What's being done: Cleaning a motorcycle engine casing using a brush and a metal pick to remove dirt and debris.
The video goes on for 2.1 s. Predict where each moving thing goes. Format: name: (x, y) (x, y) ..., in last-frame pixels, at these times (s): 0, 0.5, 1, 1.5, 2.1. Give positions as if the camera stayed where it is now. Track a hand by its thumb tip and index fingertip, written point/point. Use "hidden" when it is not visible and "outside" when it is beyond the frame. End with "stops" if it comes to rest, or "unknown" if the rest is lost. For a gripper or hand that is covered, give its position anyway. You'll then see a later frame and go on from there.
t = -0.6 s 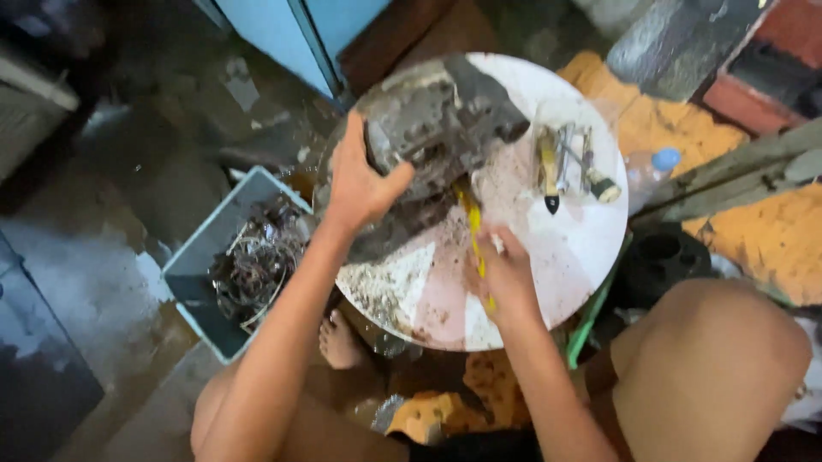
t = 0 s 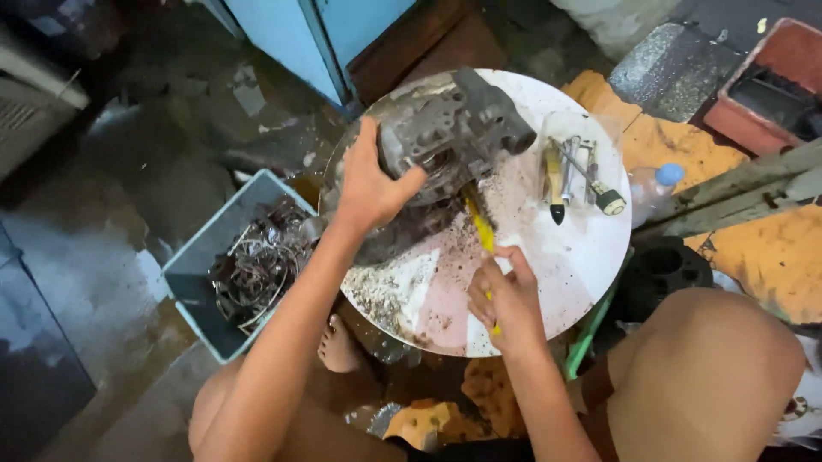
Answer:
yellow-handled brush: (483, 236) (484, 228) (490, 212) (478, 229) (478, 241)
grey metal engine casing: (424, 162) (422, 154) (428, 140) (416, 154) (412, 163)
left hand: (422, 155)/(377, 113) (426, 158)/(378, 101) (426, 158)/(372, 104) (419, 151)/(366, 99) (435, 142)/(395, 107)
right hand: (484, 248)/(483, 244) (505, 248)/(495, 258) (497, 231)/(486, 220) (486, 230)/(472, 235) (492, 247)/(479, 236)

